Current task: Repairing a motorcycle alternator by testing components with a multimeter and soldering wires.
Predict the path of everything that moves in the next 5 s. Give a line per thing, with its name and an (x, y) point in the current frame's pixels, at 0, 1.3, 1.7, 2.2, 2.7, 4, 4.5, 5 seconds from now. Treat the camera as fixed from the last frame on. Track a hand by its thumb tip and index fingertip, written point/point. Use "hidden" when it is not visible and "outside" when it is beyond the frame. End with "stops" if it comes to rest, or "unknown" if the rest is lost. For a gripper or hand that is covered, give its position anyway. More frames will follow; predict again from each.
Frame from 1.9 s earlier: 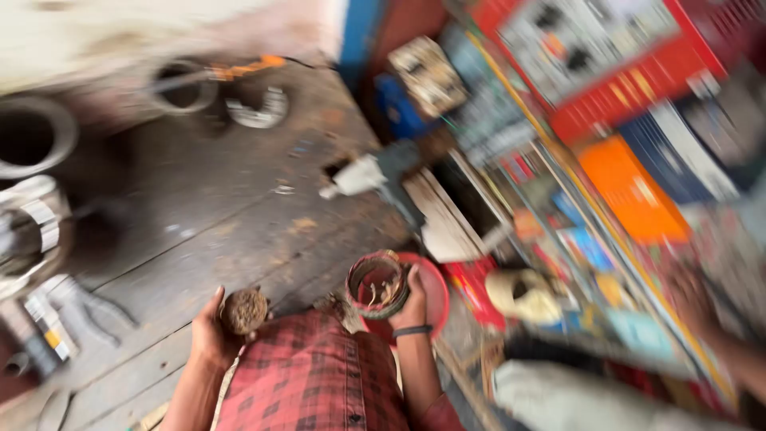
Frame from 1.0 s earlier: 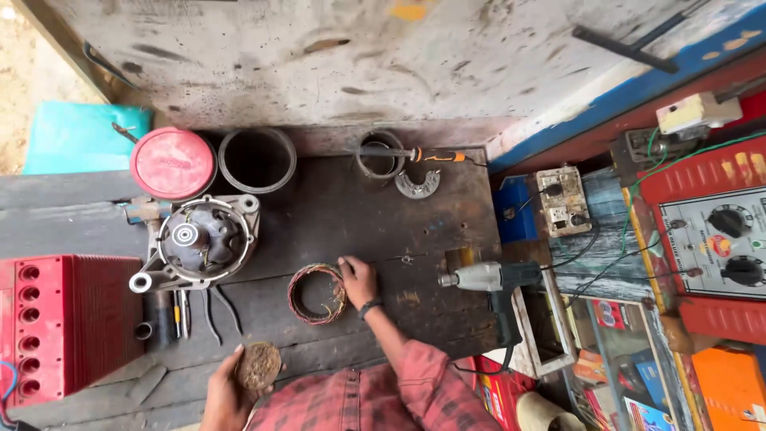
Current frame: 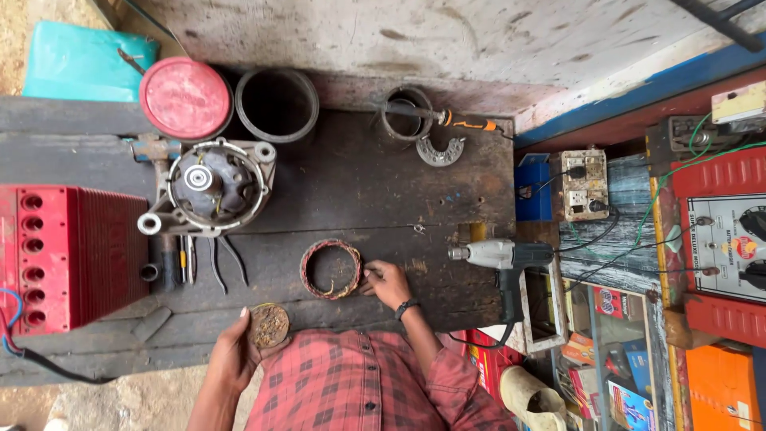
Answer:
copper-wound stator ring: (330, 268) (332, 207) stops
small round tin of brown flux: (267, 326) (276, 354) (300, 345) (302, 332) (306, 324) (337, 265) stops
crescent-shaped metal rectifier plate: (440, 156) (374, 273) (386, 328) (384, 326) (383, 315) (389, 251) stops
left hand: (245, 311)/(268, 310) (248, 350)/(269, 339) (282, 333)/(292, 333) (292, 329)/(291, 320) (306, 338)/(287, 313) (300, 358)/(295, 342) (302, 408)/(298, 380) (197, 367)/(161, 371)
right hand: (367, 272)/(362, 269) (386, 266)/(378, 262) (396, 309)/(382, 310) (394, 311)/(381, 311) (387, 315)/(379, 312) (325, 415)/(332, 420) (326, 341)/(327, 339) (327, 344)/(326, 342)

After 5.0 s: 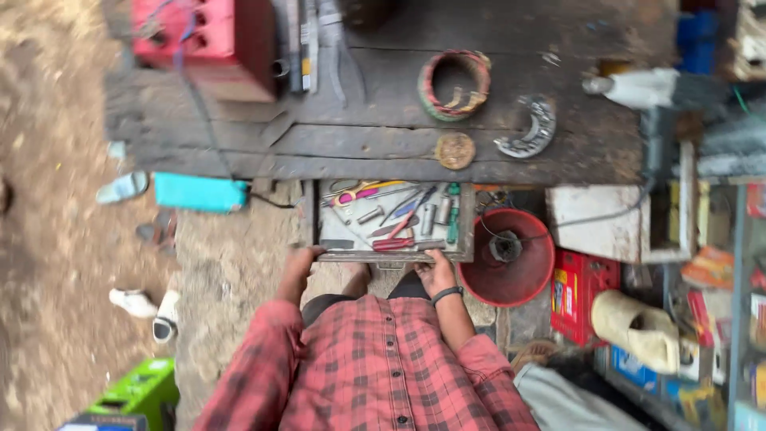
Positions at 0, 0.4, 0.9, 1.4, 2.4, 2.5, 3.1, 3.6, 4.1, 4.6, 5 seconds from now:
wooden tool drawer: (385, 220) (386, 263) (407, 309) (411, 325) (393, 302) (395, 306) (386, 306) (391, 296) stops
left hand: (315, 245)/(286, 243) (326, 293)/(311, 284) (339, 339)/(334, 324) (331, 351)/(323, 335) (326, 355)/(316, 337) (324, 356)/(316, 338) (318, 347)/(305, 331) (315, 337)/(310, 324) (313, 336)/(304, 324) (309, 330)/(307, 322) (312, 327)/(301, 316)
right hand: (427, 250)/(426, 249) (436, 293)/(434, 290) (463, 324)/(463, 320) (458, 344)/(458, 329) (459, 347)/(465, 349) (458, 351)/(468, 350) (448, 343)/(458, 346) (447, 335)/(458, 339) (443, 332)/(453, 336) (441, 327)/(449, 331) (445, 324)/(452, 329)

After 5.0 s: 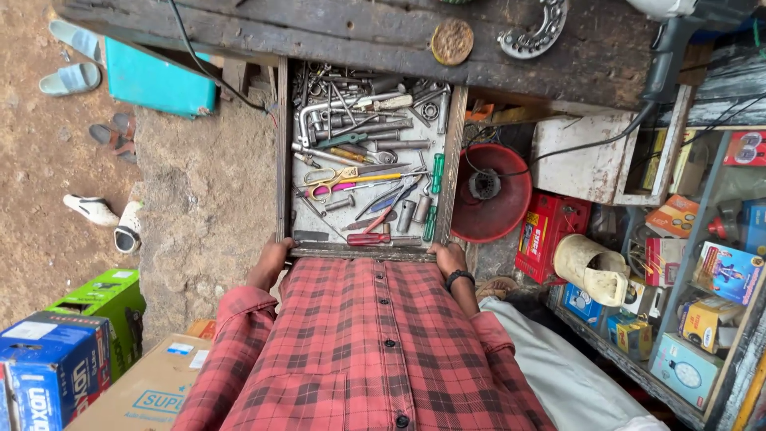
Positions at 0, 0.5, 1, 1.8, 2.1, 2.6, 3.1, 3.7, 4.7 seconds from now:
wooden tool drawer: (370, 159) (370, 159) (370, 159) (370, 159) (370, 159) (375, 157) (395, 148) (389, 151) (400, 143)
small amber-handled screwdriver: (353, 156) (353, 156) (353, 156) (353, 156) (356, 125) (456, 125) (563, 48) (584, 25) (618, 20)
left hand: (292, 242)/(282, 234) (292, 237)/(288, 231) (294, 232)/(286, 225) (297, 236)/(285, 226) (298, 229)/(294, 220) (300, 218)/(297, 209) (313, 186)/(296, 182) (311, 184)/(299, 186) (462, 130)/(461, 77)
right hand: (433, 246)/(439, 254) (433, 244)/(439, 251) (432, 241)/(441, 249) (381, 162)/(383, 160) (380, 163)/(379, 166) (430, 198)/(430, 191) (495, 144)/(486, 137) (486, 131)/(486, 125) (476, 123)/(481, 118)

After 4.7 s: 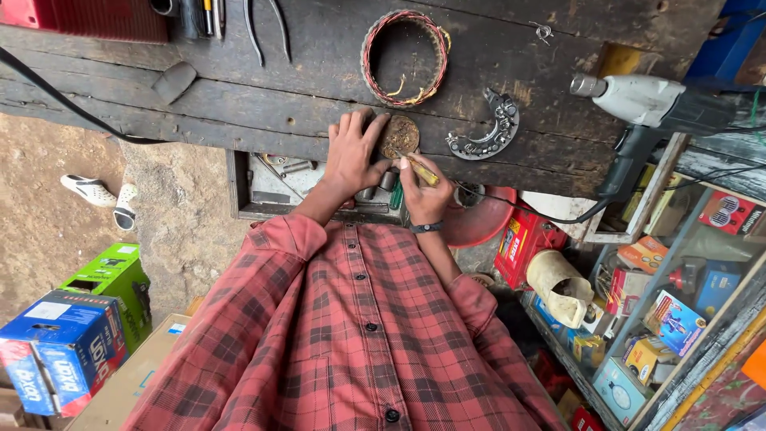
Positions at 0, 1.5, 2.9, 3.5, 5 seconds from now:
crescent-shaped metal rectifier plate: (496, 135) (496, 135) (496, 135) (500, 136) (537, 384)
small amber-handled screwdriver: (418, 168) (414, 171) (491, 232) (557, 241) (730, 414)
left hand: (391, 166)/(386, 113) (387, 167)/(385, 116) (378, 167)/(382, 121) (513, 161)/(486, 120) (548, 389)/(522, 389)
right hand: (405, 161)/(411, 155) (403, 166)/(407, 159) (490, 214)/(475, 215) (549, 232)/(537, 228) (690, 399)/(658, 346)

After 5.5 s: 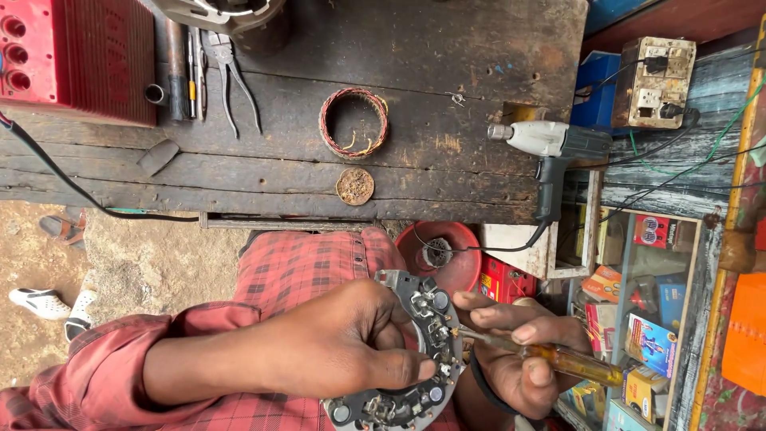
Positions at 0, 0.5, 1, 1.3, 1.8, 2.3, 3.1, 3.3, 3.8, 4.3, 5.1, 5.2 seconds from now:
crescent-shaped metal rectifier plate: (427, 364) (418, 364) (418, 364) (418, 363) (421, 364) (421, 369) (324, 273) (326, 246) (336, 234) (323, 219) (327, 214) (328, 213)
small amber-handled screwdriver: (541, 353) (536, 367) (530, 377) (530, 380) (515, 387) (491, 396) (402, 224) (395, 227) (393, 245) (400, 246) (406, 233) (407, 233)
left hand: (430, 375)/(415, 380) (418, 381)/(383, 393) (414, 382)/(380, 396) (415, 382)/(387, 395) (415, 382)/(395, 395) (412, 391)/(376, 400) (322, 267)/(326, 268) (325, 239)/(324, 240) (332, 229)/(339, 221) (322, 212)/(325, 211) (326, 207)/(327, 205) (327, 207)/(326, 205)
right hand: (548, 363)/(524, 328) (540, 381)/(524, 342) (520, 382)/(515, 355) (517, 380)/(513, 356) (507, 393)/(512, 370) (484, 403)/(514, 391) (392, 222)/(398, 209) (384, 226)/(389, 214) (384, 248)/(385, 235) (393, 250)/(392, 236) (404, 229)/(397, 228) (404, 231)/(398, 226)

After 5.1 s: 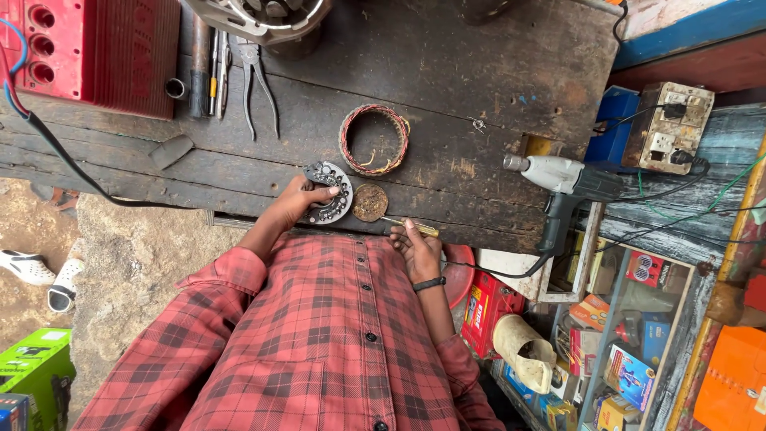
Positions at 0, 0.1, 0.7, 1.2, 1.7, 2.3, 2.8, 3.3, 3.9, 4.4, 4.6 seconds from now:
crescent-shaped metal rectifier plate: (335, 198) (336, 198) (340, 194) (339, 195) (339, 195) (338, 195) (345, 186) stops
small amber-handled screwdriver: (412, 226) (413, 226) (414, 231) (415, 220) (413, 220) (408, 212) (397, 221) (395, 219) (393, 215) (393, 220) (403, 215)
left hand: (337, 191)/(337, 189) (337, 190)/(336, 188) (339, 190)/(338, 188) (338, 192)/(338, 188) (338, 195)/(340, 188) (338, 198)/(338, 193) (364, 200)/(338, 193) (366, 200)/(340, 193) (364, 209)/(346, 198) stops
right hand: (410, 222)/(402, 221) (411, 224)/(404, 219) (413, 233)/(409, 222) (413, 222)/(410, 209) (407, 220)/(405, 210) (402, 213)/(403, 199) (393, 216)/(392, 202) (390, 214)/(393, 199) (388, 209)/(391, 195) (387, 213)/(388, 197) (394, 214)/(401, 201)

